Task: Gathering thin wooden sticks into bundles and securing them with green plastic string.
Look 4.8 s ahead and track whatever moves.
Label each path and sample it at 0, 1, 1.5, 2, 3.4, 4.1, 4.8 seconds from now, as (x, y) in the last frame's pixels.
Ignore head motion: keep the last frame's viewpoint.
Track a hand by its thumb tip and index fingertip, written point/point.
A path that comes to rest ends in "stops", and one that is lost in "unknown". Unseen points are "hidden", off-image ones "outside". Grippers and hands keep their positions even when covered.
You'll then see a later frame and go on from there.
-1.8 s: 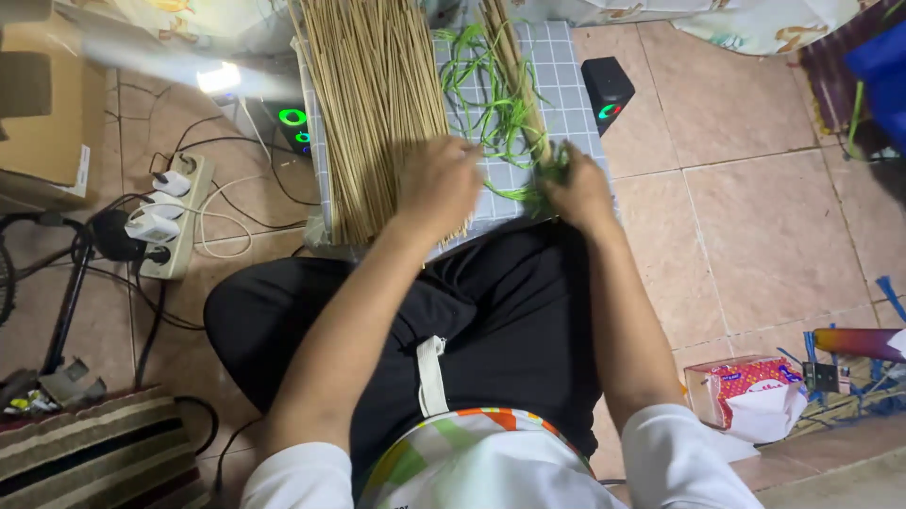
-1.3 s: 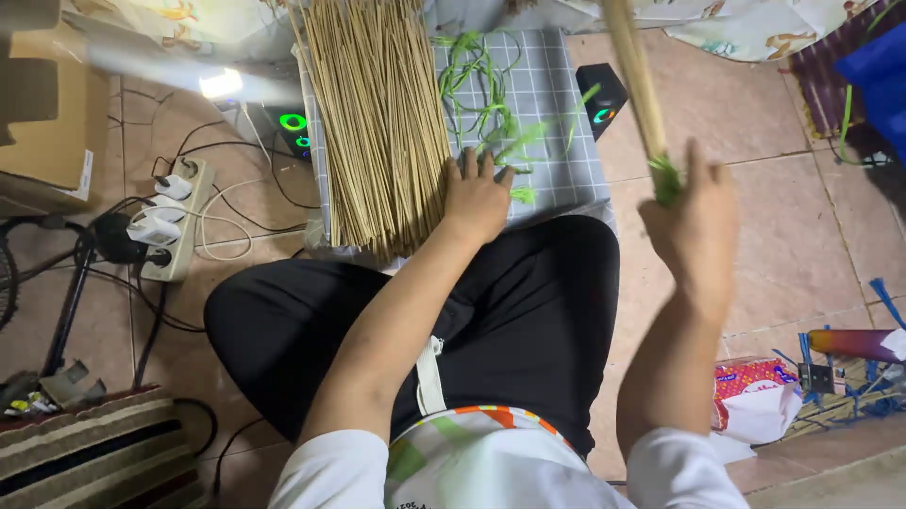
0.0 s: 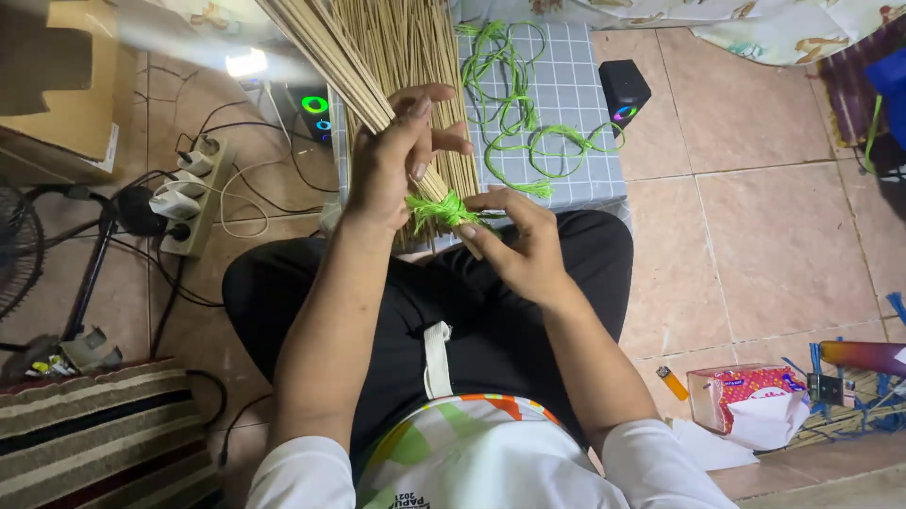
bundle of thin wooden sticks: (347, 78) (360, 90) (342, 89) (255, 87) (231, 97) (176, 110) (240, 101)
green plastic string: (442, 212) (455, 236) (461, 214) (453, 186) (508, 190) (397, 139) (467, 180)
left hand: (423, 105)/(449, 97) (407, 100)/(434, 105) (394, 102)/(429, 91) (362, 104)/(392, 106) (316, 88)/(339, 81) (227, 83)/(245, 78) (307, 89)/(330, 78)
right hand: (467, 234)/(469, 209) (516, 243)/(523, 251) (508, 184)/(442, 175) (450, 206)/(451, 190) (611, 178)/(604, 205) (790, 210)/(746, 230) (485, 200)/(470, 179)

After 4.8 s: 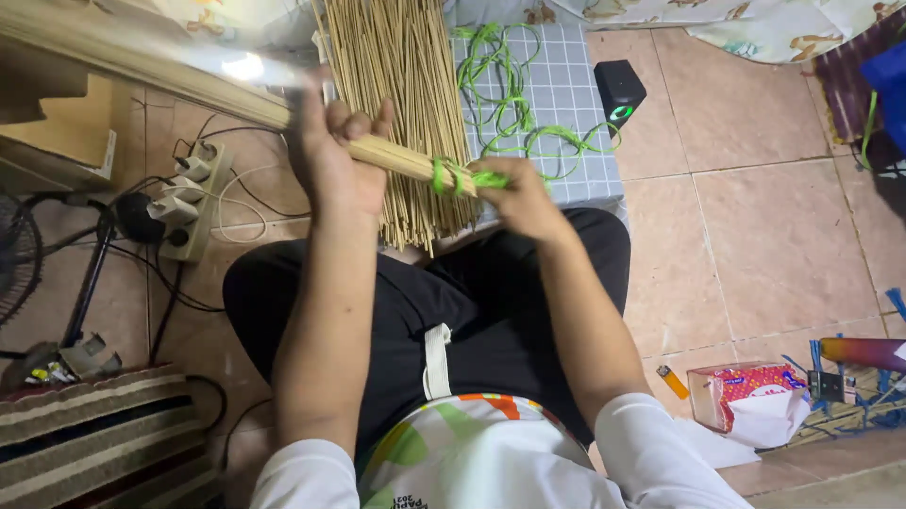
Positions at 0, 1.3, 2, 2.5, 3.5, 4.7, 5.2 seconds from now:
bundle of thin wooden sticks: (234, 96) (334, 77) (406, 90) (401, 73) hidden hidden hidden
green plastic string: (464, 177) (577, 83) (536, 122) (536, 122) (536, 122) hidden hidden
pile of loose wooden sticks: (399, 113) (399, 113) (399, 113) (399, 113) (377, 59) (384, 97) (384, 97)
left hand: (300, 83)/(324, 73) (400, 99)/(418, 105) (448, 144)/(407, 142) (416, 90)/(407, 104) (399, 100)/(390, 74) (369, 80)/(332, 50) (416, 122)/(400, 82)
right hand: (482, 195)/(466, 174) (565, 81)/(574, 45) (445, 232)/(435, 212) (428, 157)/(441, 136) (434, 137)/(427, 92) (515, 92)/(522, 51) (472, 148)/(461, 129)

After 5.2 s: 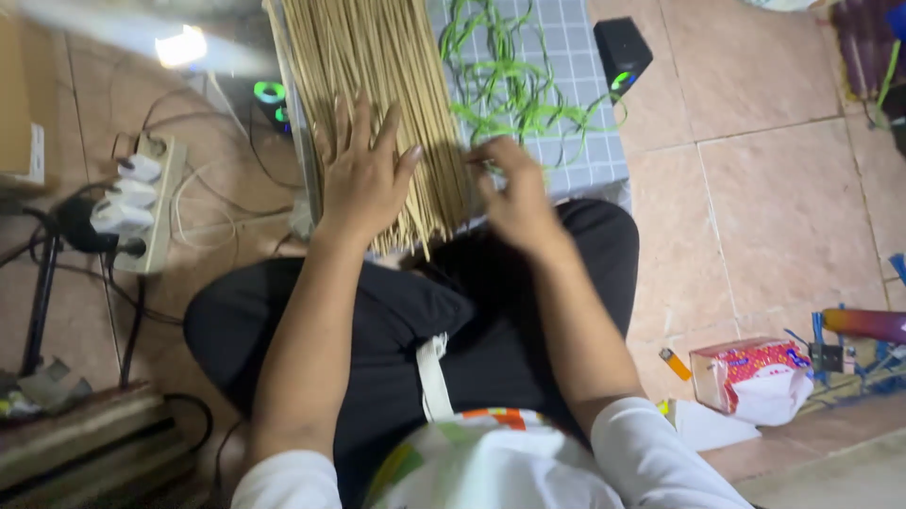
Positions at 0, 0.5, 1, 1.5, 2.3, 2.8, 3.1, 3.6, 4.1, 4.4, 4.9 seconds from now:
left hand: (418, 150)/(398, 105) (434, 165)/(409, 132) (430, 156)/(404, 124) (343, 146)/(309, 135) (354, 146)/(324, 128) (362, 137)/(318, 105) (341, 134)/(302, 101) (350, 138)/(307, 101) (350, 103)/(344, 109) (346, 95)/(343, 107) (384, 118)/(355, 122)
right hand: (482, 180)/(470, 160) (440, 261)/(443, 250) (440, 259)/(450, 251) (443, 275)/(453, 274) (405, 247)/(411, 245) (364, 192)/(376, 144) (365, 190)/(378, 140) (365, 196)/(377, 146) (374, 192)/(378, 146) (385, 190)/(381, 145) (377, 188)/(360, 145)

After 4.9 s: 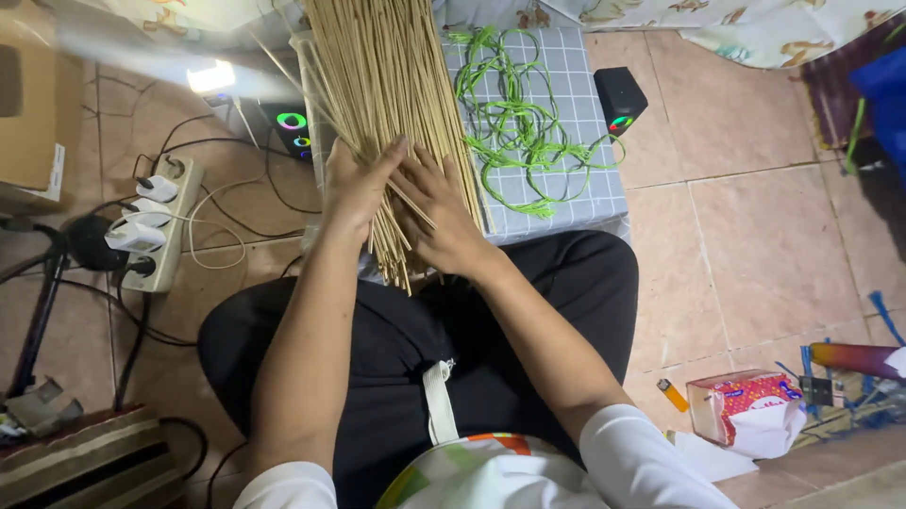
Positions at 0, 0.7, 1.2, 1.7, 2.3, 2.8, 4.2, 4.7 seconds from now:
bundle of thin wooden sticks: (357, 124) (389, 130) (369, 107) (294, 115) (241, 111) (337, 90) (355, 111) (239, 113)
left hand: (407, 142)/(375, 144) (421, 167)/(403, 131) (431, 151)/(424, 144) (373, 136)/(377, 128) (368, 131)/(365, 108) (377, 123)/(366, 118) (415, 140)/(436, 156) (340, 135)/(376, 143)
right hand: (396, 207)/(383, 166) (419, 270)/(408, 176) (368, 234)/(385, 185) (358, 264)/(374, 163) (444, 184)/(448, 177) (416, 194)/(428, 174) (450, 213)/(446, 210) (436, 211)/(427, 187)

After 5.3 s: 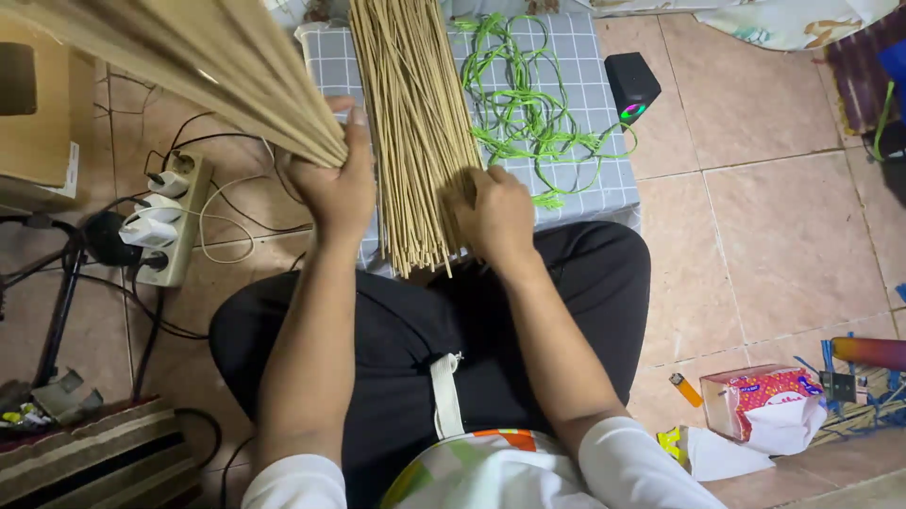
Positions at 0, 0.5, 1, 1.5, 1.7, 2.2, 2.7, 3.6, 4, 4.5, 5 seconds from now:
bundle of thin wooden sticks: (241, 85) (307, 83) (316, 95) (362, 107) (345, 103) (375, 109) (398, 116) (325, 99) (312, 85) (363, 74) (309, 95)
left hand: (351, 114)/(342, 98) (372, 121)/(373, 108) (386, 132)/(389, 133) (437, 147)/(435, 148) (416, 137)/(428, 149) (430, 142)/(434, 128) (441, 151)/(451, 141) (377, 130)/(392, 138) (375, 120)/(377, 109) (378, 118)/(376, 109) (405, 141)/(404, 126)
right hand: (448, 196)/(470, 178) (470, 184)/(472, 178) (516, 195)/(512, 182) (448, 201)/(444, 184) (439, 203)/(437, 177) (436, 207)/(443, 193) (424, 206)/(431, 215) (474, 178)/(469, 186) (480, 193)/(486, 144) (441, 184)/(451, 152) (375, 241)/(398, 134)

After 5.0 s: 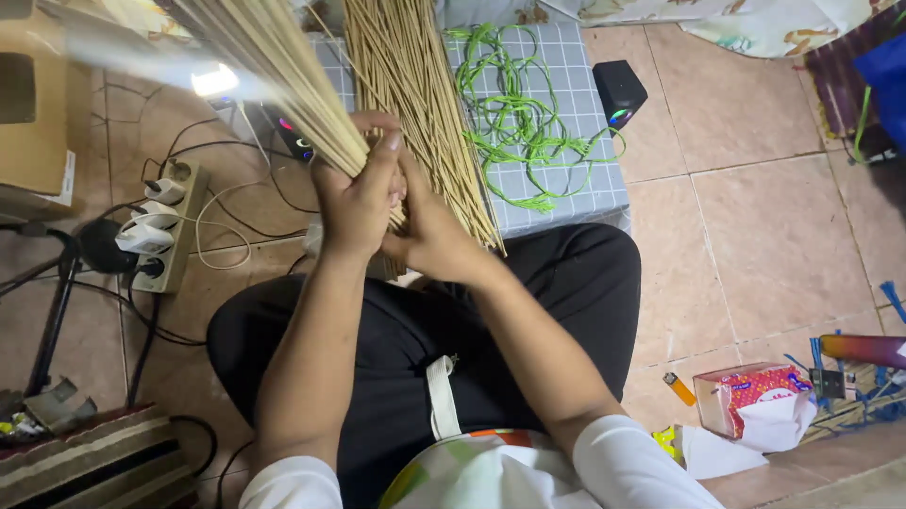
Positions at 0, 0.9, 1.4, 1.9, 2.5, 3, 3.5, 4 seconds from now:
bundle of thin wooden sticks: (297, 92) (306, 100) (546, 98) (426, 91) (173, 89) (145, 101) (251, 96) (415, 108)
green plastic string: hidden (523, 160) (553, 155) (492, 135) (426, 73) (497, 107) (431, 178) (528, 285)
left hand: (395, 137)/(394, 122) (377, 144)/(380, 122) (546, 172)/(544, 170) (468, 103)/(448, 149) (230, 46)/(241, 62) (209, 73)/(212, 81) (314, 90)/(296, 86) (465, 130)/(463, 157)
right hand: (368, 238)/(389, 130) (505, 198)/(504, 193) (571, 148)/(571, 141) (484, 159)/(478, 151) (663, 62)/(665, 64) (805, 95)/(811, 96) (672, 310)/(717, 242) (492, 182)/(495, 141)

